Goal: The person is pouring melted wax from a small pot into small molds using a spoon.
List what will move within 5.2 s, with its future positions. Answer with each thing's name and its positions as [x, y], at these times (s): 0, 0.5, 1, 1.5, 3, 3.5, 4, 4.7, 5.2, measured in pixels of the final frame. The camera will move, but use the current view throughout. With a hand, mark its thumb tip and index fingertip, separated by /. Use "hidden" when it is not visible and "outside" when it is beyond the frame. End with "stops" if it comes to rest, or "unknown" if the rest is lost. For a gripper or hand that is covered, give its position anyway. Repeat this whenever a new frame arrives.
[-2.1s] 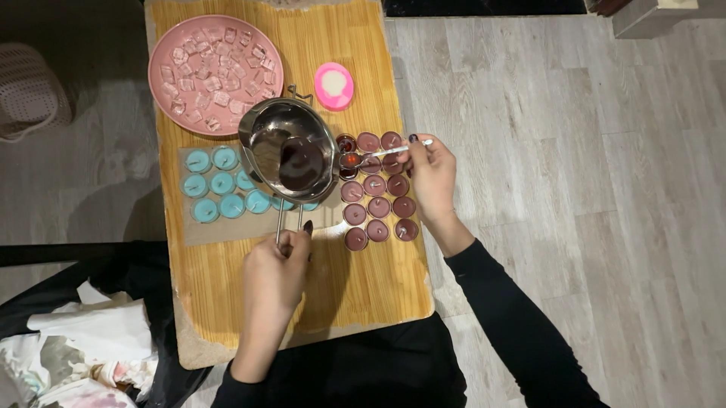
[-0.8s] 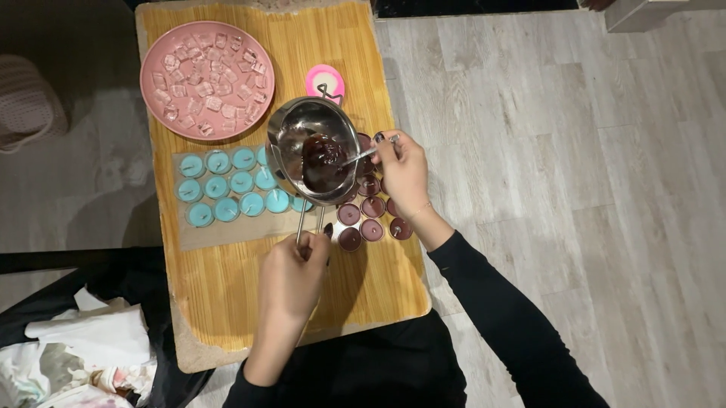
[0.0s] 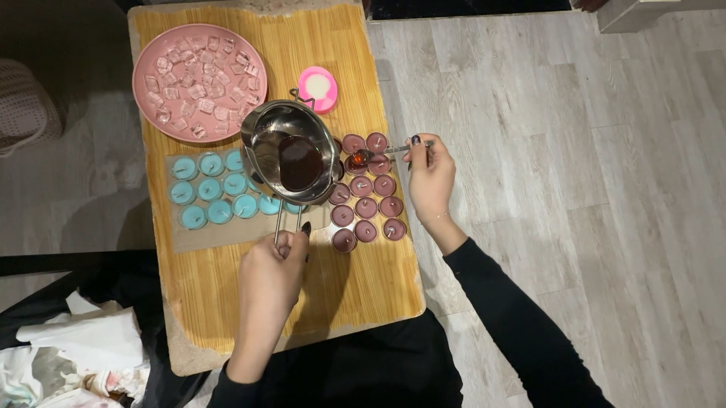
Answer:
stainless steel melting pot: [289, 151] [294, 150] [309, 153] [307, 153] [308, 154] [304, 161] [309, 159] [320, 160] [318, 158]
small metal spoon: [388, 152] [390, 150] [352, 156] [375, 155] [354, 159] [375, 165] [391, 172] [368, 162] [367, 170]
left hand: [299, 233]/[295, 261] [305, 233]/[299, 262] [312, 234]/[311, 255] [313, 234]/[308, 252] [314, 237]/[308, 262] [311, 241]/[305, 268] [318, 237]/[313, 256] [326, 239]/[318, 254] [325, 238]/[317, 259]
right hand: [416, 142]/[409, 145] [417, 145]/[410, 145] [379, 146]/[371, 146] [404, 142]/[397, 145] [376, 147]/[371, 146] [401, 153]/[395, 155] [415, 161]/[409, 163] [392, 152]/[385, 154] [396, 157]/[389, 159]

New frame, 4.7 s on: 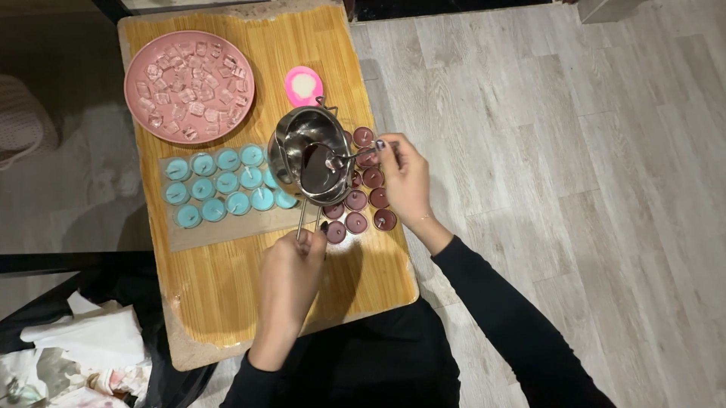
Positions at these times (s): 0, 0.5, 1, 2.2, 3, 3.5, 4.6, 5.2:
stainless steel melting pot: [310, 155] [307, 153] [303, 151] [309, 152] [296, 149] [297, 148] [311, 163] [305, 161]
small metal spoon: [357, 155] [358, 164] [382, 167] [358, 160] [383, 165] [388, 163] [371, 174] [382, 180]
right hand: [381, 144]/[374, 146] [386, 149]/[380, 152] [411, 155]/[402, 159] [378, 149]/[370, 152] [410, 156]/[403, 158] [417, 158]/[408, 158] [396, 161]/[389, 161] [404, 173]/[400, 173]

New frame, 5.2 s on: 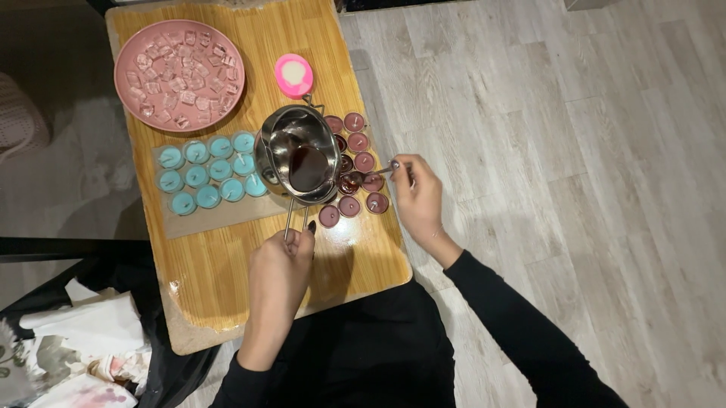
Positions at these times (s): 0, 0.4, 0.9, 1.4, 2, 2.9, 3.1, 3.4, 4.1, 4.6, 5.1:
stainless steel melting pot: [297, 154] [296, 155] [301, 157] [293, 156] [295, 155] [321, 167] [320, 166] [316, 166] [313, 166] [328, 168] [327, 170]
small metal spoon: [375, 172] [384, 170] [348, 165] [370, 167] [376, 173] [366, 175] [370, 173] [387, 171] [388, 192] [371, 165] [370, 183]
left hand: [306, 232]/[300, 250] [306, 232]/[301, 253] [310, 234]/[307, 255] [305, 233]/[301, 251] [306, 232]/[302, 251] [324, 245]/[317, 259] [325, 244]/[317, 259] [323, 243]/[317, 258] [322, 244]/[315, 260] [333, 246]/[325, 261] [330, 247]/[322, 260]
right hand: [397, 164]/[393, 165] [412, 163]/[404, 165] [365, 153]/[359, 158] [393, 151]/[387, 156] [397, 169]/[391, 167] [387, 160]/[380, 165] [395, 159]/[388, 162] [413, 158]/[405, 161] [409, 192]/[404, 191] [396, 160]/[389, 160] [394, 171]/[387, 174]

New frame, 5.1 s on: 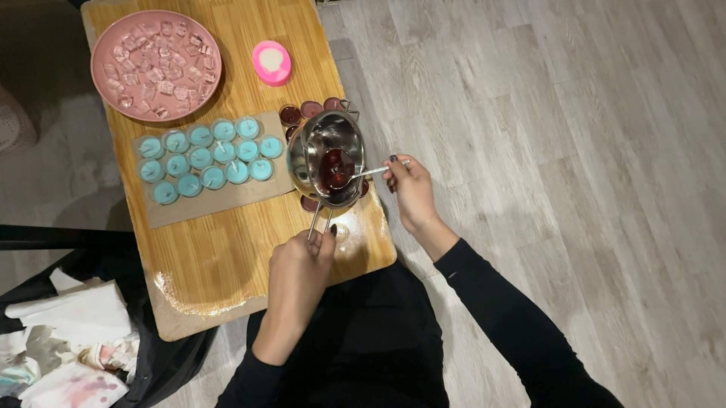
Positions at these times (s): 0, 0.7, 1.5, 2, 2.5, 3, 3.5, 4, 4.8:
stainless steel melting pot: [327, 158] [316, 154] [322, 159] [313, 158] [310, 152] [300, 157] stops
small metal spoon: [369, 172] [386, 179] [358, 168] [379, 170] [383, 182] [361, 152] [340, 162] [363, 162] [363, 155]
left hand: [330, 235]/[322, 248] [322, 231]/[314, 248] [325, 234]/[317, 251] [318, 232]/[311, 248] [317, 230]/[311, 245] [307, 233]/[300, 251] stops
right hand: [393, 160]/[386, 164] [406, 179]/[400, 177] [383, 156]/[375, 159] [406, 157]/[397, 161] [403, 186]/[399, 181] [392, 143]/[382, 145] [361, 148]/[353, 150] [386, 148]/[378, 151] [394, 149]/[386, 148]

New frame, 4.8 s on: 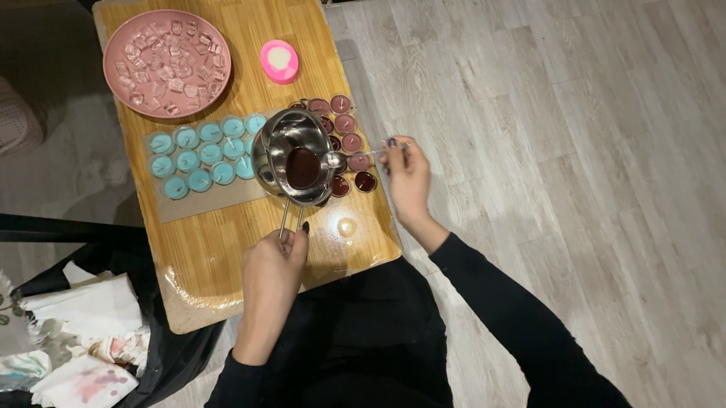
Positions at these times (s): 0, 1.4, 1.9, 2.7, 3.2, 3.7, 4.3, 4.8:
small metal spoon: [361, 153] [358, 180] [332, 149] [361, 165] [364, 162] [323, 148] [346, 161] [352, 177]
right hand: [391, 147]/[383, 146] [379, 179]/[374, 174] [356, 142]/[348, 142] [388, 153]/[380, 155] [390, 153]/[381, 156] [349, 135]/[340, 133] [367, 148]/[360, 147] [373, 171]/[366, 167]

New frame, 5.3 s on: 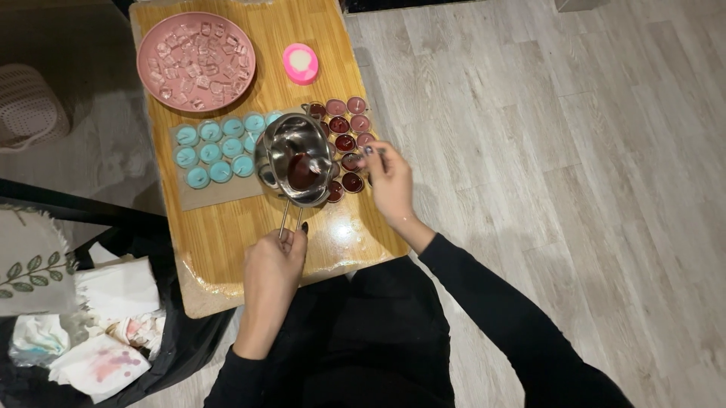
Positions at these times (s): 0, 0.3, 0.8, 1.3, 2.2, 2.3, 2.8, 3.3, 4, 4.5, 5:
stainless steel melting pot: [295, 159] [298, 157] [289, 158] [290, 158] [286, 157] [285, 158] [289, 159] [293, 160] [331, 130] [337, 130] [339, 135]
small metal spoon: [346, 161] [336, 166] [348, 169] [357, 175] [337, 170] [343, 171] [354, 182] [367, 168] [391, 144] [410, 157] [406, 166]
left hand: [301, 231]/[296, 247] [301, 230]/[294, 247] [300, 230]/[292, 249] [300, 231]/[292, 247] [296, 233]/[291, 249] [296, 232]/[289, 248] [297, 231]/[289, 249] [297, 236]/[293, 258] [330, 204]/[322, 218] stops
right hand: [368, 152]/[360, 151] [359, 152]/[353, 149] [373, 157]/[365, 157] [378, 172]/[372, 167] [358, 158]/[352, 160] [368, 158]/[361, 161] [374, 179]/[370, 176] [396, 161]/[387, 163] [424, 137]/[413, 137] [440, 154]/[430, 154] [435, 163]/[424, 163]

